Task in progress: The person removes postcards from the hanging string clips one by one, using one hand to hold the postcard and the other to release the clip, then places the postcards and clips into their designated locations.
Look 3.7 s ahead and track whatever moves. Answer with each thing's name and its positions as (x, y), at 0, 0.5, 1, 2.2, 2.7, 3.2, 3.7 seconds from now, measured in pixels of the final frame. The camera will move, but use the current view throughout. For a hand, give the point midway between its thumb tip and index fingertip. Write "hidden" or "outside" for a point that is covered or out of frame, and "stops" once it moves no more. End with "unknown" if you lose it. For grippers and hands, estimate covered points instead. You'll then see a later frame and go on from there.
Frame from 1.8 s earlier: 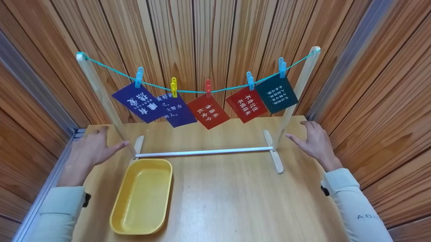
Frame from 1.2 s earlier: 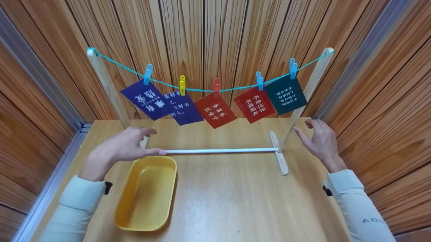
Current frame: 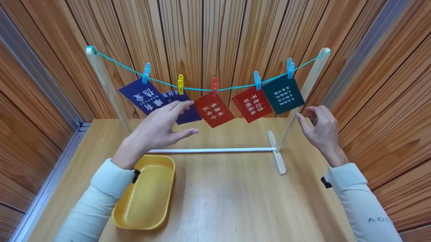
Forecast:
left hand: (198, 119) (211, 105) (228, 98) (256, 84) (268, 76) (286, 70) (291, 70)
right hand: (303, 113) (305, 108) (301, 103) (295, 93) (292, 90) stops

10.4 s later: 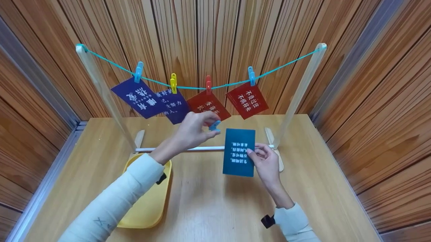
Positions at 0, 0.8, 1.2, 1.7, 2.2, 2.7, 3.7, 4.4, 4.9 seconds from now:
dark green postcard: (239, 153) (229, 168) (219, 180) (209, 185) (205, 194) (197, 196) stops
light blue clothespin: (214, 126) (193, 141) (183, 149) (173, 153) (166, 160) (161, 165) hidden hidden (159, 168)
left hand: (225, 128) (202, 144) (193, 151) (183, 153) (172, 162) (166, 167) (164, 169) (162, 170) (160, 167)
right hand: (253, 148) (243, 163) (231, 173) (222, 179) (216, 186) (209, 191) stops

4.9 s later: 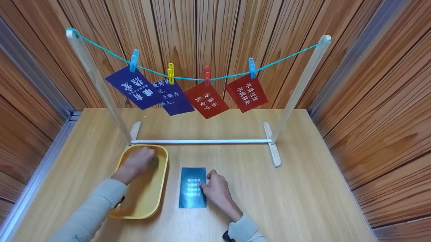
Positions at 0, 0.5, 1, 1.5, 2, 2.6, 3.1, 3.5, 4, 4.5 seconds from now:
left hand: (156, 159) (154, 160) (163, 156) (176, 148) (190, 139) (203, 120) (217, 105) (225, 100) (236, 91) (243, 82)
right hand: (206, 181) (215, 174) (230, 163) (238, 152) (245, 140) (254, 126) (262, 118) (264, 112) (267, 104) (263, 98)

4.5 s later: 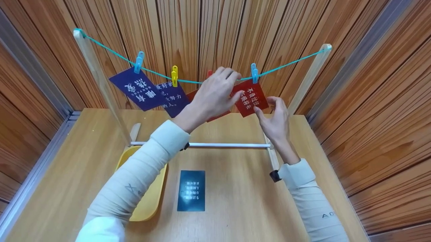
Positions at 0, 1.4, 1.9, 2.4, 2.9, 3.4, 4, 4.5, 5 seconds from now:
red postcard with white text: (249, 98) (249, 99) (248, 101) (248, 100) (248, 99) (248, 101) (249, 107) (248, 111) (244, 117)
light blue clothespin: (255, 73) (255, 73) (255, 75) (254, 76) (254, 70) (253, 66) (255, 67) (250, 75) (238, 84)
left hand: (245, 87) (261, 70) (264, 75) (262, 71) (262, 64) (261, 61) (263, 66) (259, 79) (246, 84)
right hand: (264, 103) (257, 93) (257, 94) (255, 93) (256, 93) (256, 96) (256, 103) (254, 106) (251, 113)

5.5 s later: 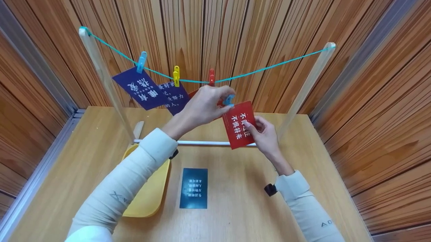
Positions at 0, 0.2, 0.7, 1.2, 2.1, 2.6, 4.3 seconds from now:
red postcard with white text: (240, 125) (240, 126) (231, 144) (227, 154) (211, 169) (206, 177) (193, 191)
light blue clothespin: (229, 100) (224, 105) (212, 118) (201, 126) (185, 138) (174, 142) (157, 162)
left hand: (237, 103) (234, 108) (222, 121) (213, 130) (196, 142) (184, 145) (159, 168)
right hand: (248, 121) (248, 123) (240, 141) (236, 151) (221, 164) (215, 173) (205, 192)

